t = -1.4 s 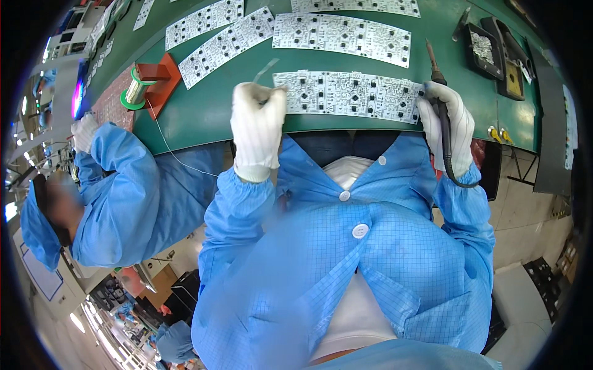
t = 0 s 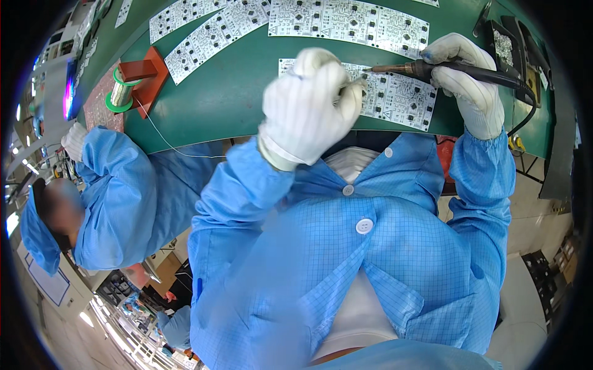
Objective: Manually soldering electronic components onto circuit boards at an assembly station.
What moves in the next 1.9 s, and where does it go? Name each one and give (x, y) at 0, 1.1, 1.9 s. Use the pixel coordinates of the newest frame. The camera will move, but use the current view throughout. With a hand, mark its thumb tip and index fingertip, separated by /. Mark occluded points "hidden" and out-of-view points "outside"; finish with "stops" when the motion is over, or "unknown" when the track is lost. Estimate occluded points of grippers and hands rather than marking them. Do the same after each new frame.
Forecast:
black soldering iron: (435, 71) (444, 89) (534, 104)
white circuit board panel with brown reverse side: (365, 92) (365, 92) (431, 101)
thin solder wire: (178, 152) (262, 113) (161, 133)
left hand: (352, 85)/(338, 83) (357, 98)/(360, 69) (384, 105)/(398, 94)
right hand: (440, 71)/(430, 57) (458, 110)/(451, 81) (534, 117)/(539, 106)

